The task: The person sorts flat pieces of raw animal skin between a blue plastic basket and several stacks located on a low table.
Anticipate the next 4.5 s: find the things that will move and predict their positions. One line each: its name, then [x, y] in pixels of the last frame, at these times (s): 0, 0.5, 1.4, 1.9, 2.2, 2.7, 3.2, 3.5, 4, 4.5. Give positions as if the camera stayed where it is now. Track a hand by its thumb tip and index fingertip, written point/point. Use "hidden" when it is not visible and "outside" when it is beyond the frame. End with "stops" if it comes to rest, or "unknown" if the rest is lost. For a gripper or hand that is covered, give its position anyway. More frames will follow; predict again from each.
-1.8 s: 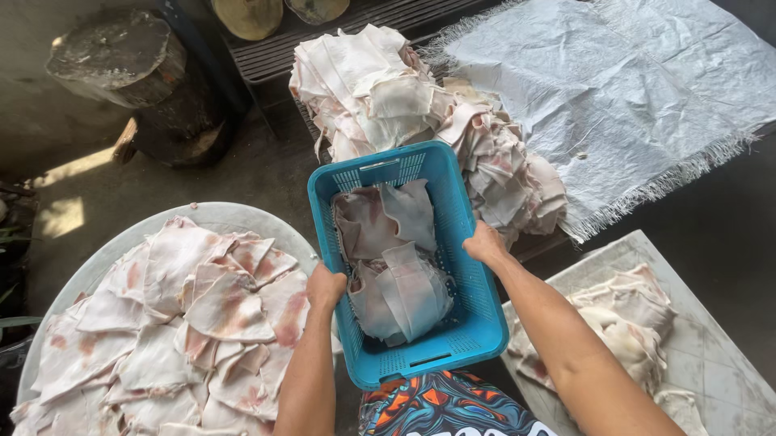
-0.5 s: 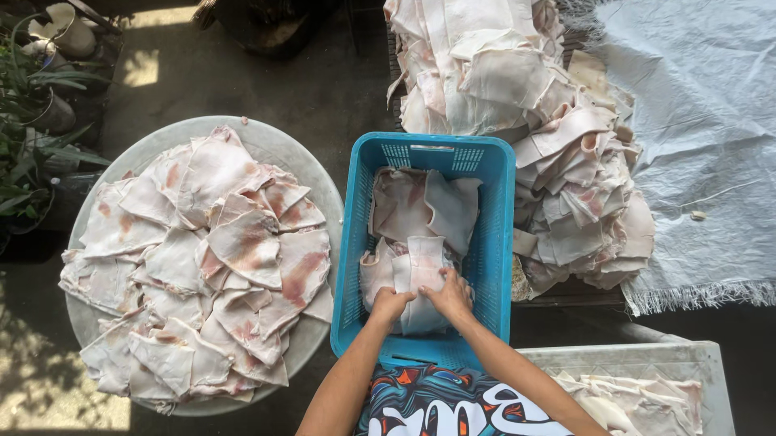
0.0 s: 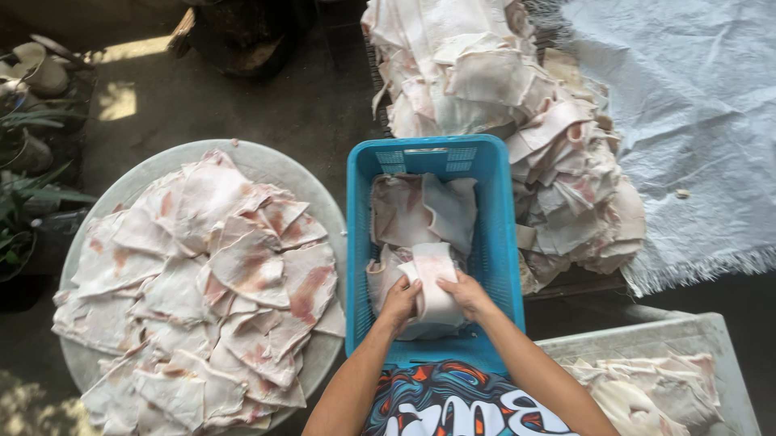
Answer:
small rectangular skin pieces: [430, 279] [405, 270] [183, 316] [85, 366] [97, 408] [110, 398] stops
broad pale skin pieces: hidden hidden hidden hidden hidden [397, 293] [397, 293] [378, 296] stops
left hand: [421, 281]/[425, 275] [397, 273]/[396, 253] [146, 335]/[141, 314] [46, 395]/[35, 378] outside/[62, 421] [102, 374]/[103, 363] [217, 266]/[226, 246] [326, 261]/[331, 245] [347, 306]/[362, 276] [335, 310]/[347, 305]
right hand: [441, 282]/[438, 273] [416, 289]/[430, 271] [184, 321]/[190, 292] [69, 372]/[81, 341] [79, 404]/[86, 370] [95, 395]/[97, 361] [238, 266]/[237, 253] [371, 281]/[384, 272] [362, 307]/[368, 299] [378, 287]/[397, 274]

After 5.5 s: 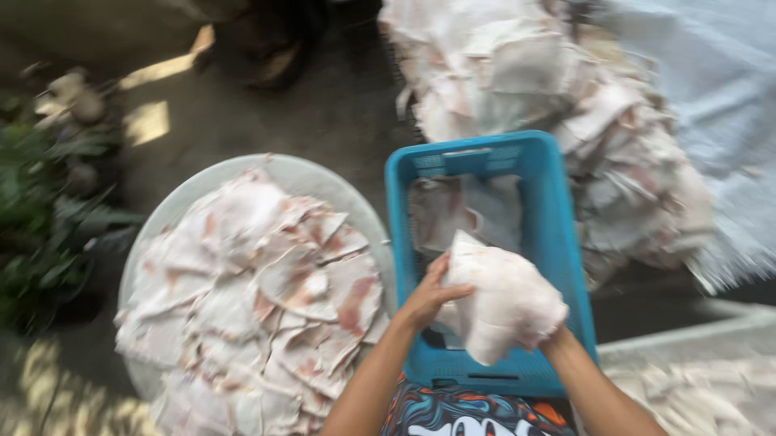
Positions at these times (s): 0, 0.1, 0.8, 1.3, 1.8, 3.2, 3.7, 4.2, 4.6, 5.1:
broad pale skin pieces: [507, 300] [516, 300] [339, 282] [119, 353] [83, 400] [139, 346] stops
wrinkled pinkish skin pieces: hidden hidden hidden hidden hidden [459, 291] [468, 305] [466, 292] [462, 305] [460, 248]
left hand: [468, 290]/[463, 263] [457, 278]/[455, 245] [242, 347]/[258, 300] [55, 416]/[50, 385] outside [418, 281]/[419, 261] [450, 320]/[461, 290] [452, 321]/[459, 307] [432, 335]/[447, 320] [428, 299]/[443, 286]
right hand: [517, 282]/[496, 281] [525, 274]/[503, 273] [343, 234]/[346, 231] [70, 350]/[72, 336] [61, 382]/[44, 347] [457, 285]/[472, 268] [464, 312]/[469, 300] [480, 263]/[487, 257] [454, 297]/[451, 290] [416, 269]/[409, 263]

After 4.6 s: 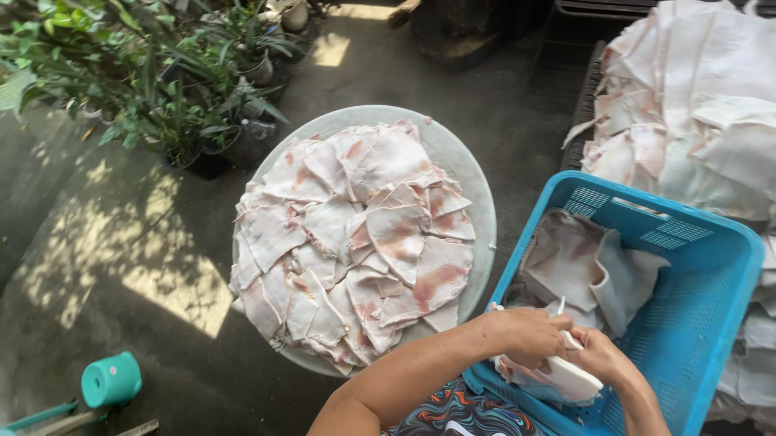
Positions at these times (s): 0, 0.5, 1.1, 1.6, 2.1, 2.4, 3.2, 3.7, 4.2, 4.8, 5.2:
wrinkled pinkish skin pieces: [558, 363] [593, 311] [524, 229] [402, 220] [264, 227] [259, 237] [261, 227] stops
smooth white skin piece: [627, 281] [627, 281] [627, 281] [627, 281] [627, 281] [627, 281] [627, 281] [644, 266] [551, 295] [582, 280] [624, 291]
left hand: [537, 372]/[557, 368] [560, 338]/[581, 335] [473, 220]/[477, 199] [313, 218]/[318, 204] [191, 241]/[190, 231] [202, 257]/[187, 251] [398, 217]/[407, 204] [568, 258]/[567, 256] [557, 275]/[558, 279] [600, 250]/[607, 252] [597, 254]/[599, 248]
right hand: [556, 352]/[554, 344] [544, 305]/[536, 297] [520, 258]/[509, 243] [414, 209]/[412, 190] [255, 202]/[258, 187] [263, 211]/[265, 189] [463, 231]/[461, 220] [637, 278]/[643, 281] [601, 286]/[591, 282] [592, 283]/[581, 281] [675, 309]/[646, 294]

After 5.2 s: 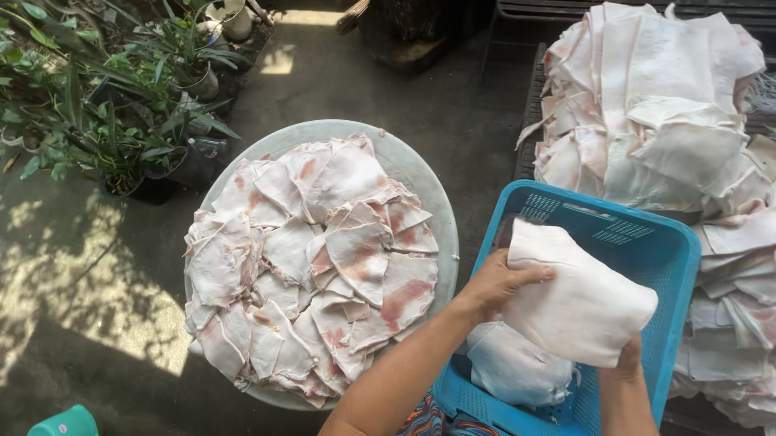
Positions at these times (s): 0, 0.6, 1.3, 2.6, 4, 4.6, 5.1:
smooth white skin piece: [576, 297] [475, 191] [311, 175] [244, 156] stops
skin pieces with orange mark: [519, 366] [519, 366] [519, 366] [519, 366] [534, 307] [524, 348] [562, 348]
left hand: [549, 270]/[552, 261] [397, 189]/[401, 162] [209, 178]/[205, 164] [462, 232]/[468, 226] [571, 313]/[579, 309] [558, 364]/[581, 360] [560, 353]/[594, 357]
right hand: [621, 309]/[597, 294] [481, 203]/[489, 179] [262, 178]/[273, 162] [537, 273]/[552, 271] [523, 344]/[561, 333] [537, 350]/[544, 349] [615, 352]/[605, 339]

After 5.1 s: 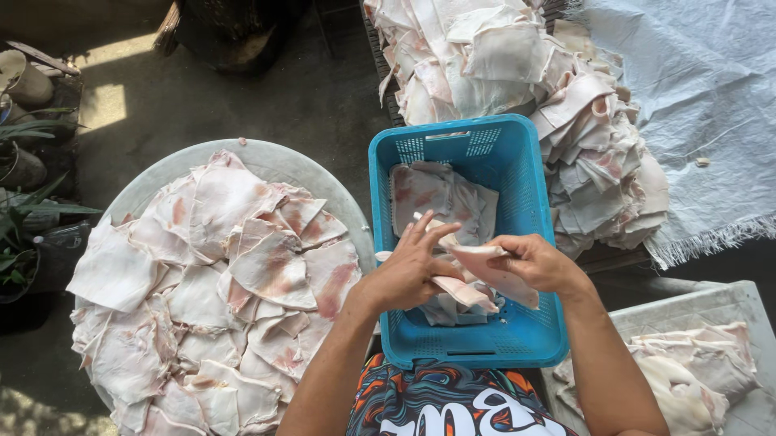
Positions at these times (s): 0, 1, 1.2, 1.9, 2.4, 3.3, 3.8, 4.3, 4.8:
skin pieces with orange mark: [475, 272] [374, 195] [291, 228] [262, 269] stops
red-blotched skin pieces: [422, 194] [422, 194] [422, 194] [422, 194] [416, 194] [378, 210] [412, 225] [443, 167] [355, 172]
left hand: [442, 291]/[464, 280] [255, 190]/[263, 182] [147, 233]/[152, 223] [131, 265]/[115, 247] [366, 225]/[366, 215] [384, 196]/[377, 189] [407, 202]/[412, 201] [380, 171]/[373, 161] [237, 203]/[243, 184]
right hand: [490, 262]/[479, 255] [379, 210]/[378, 171] [274, 228]/[276, 197] [327, 233]/[322, 225] [410, 178]/[420, 188] [430, 197]/[453, 183] [427, 199]/[423, 196] [464, 168]/[430, 143] [319, 190]/[311, 147]

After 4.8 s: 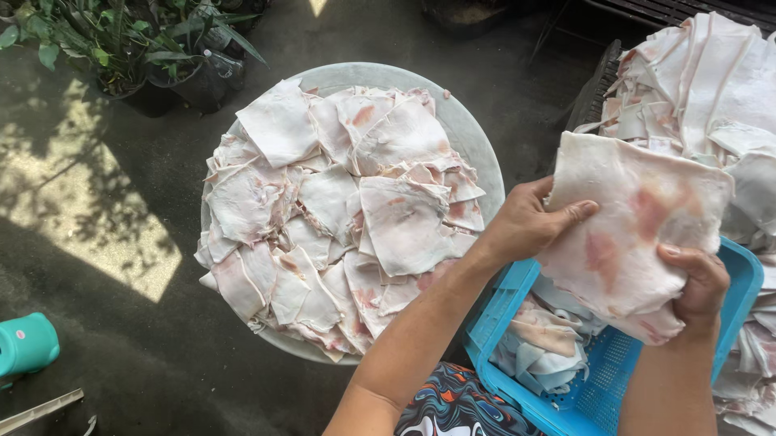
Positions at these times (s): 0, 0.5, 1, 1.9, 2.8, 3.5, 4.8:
red-blotched skin pieces: [630, 233] [403, 119] [349, 108] stops
orange-streaked skin pieces: hidden [601, 271] [601, 271] [596, 264] [580, 317] [616, 285] [474, 166]
left hand: [592, 208]/[593, 190] [353, 110]/[334, 82] [371, 130]/[359, 110] [619, 282]/[599, 255] [615, 305]/[602, 299] [657, 280]/[654, 275] [430, 149]/[441, 140]
right hand: [663, 250]/[666, 201] [434, 116]/[433, 105] [398, 134]/[391, 117] [601, 272]/[597, 266] [619, 292]/[599, 286] [605, 284]/[602, 288] [547, 152]/[549, 140]

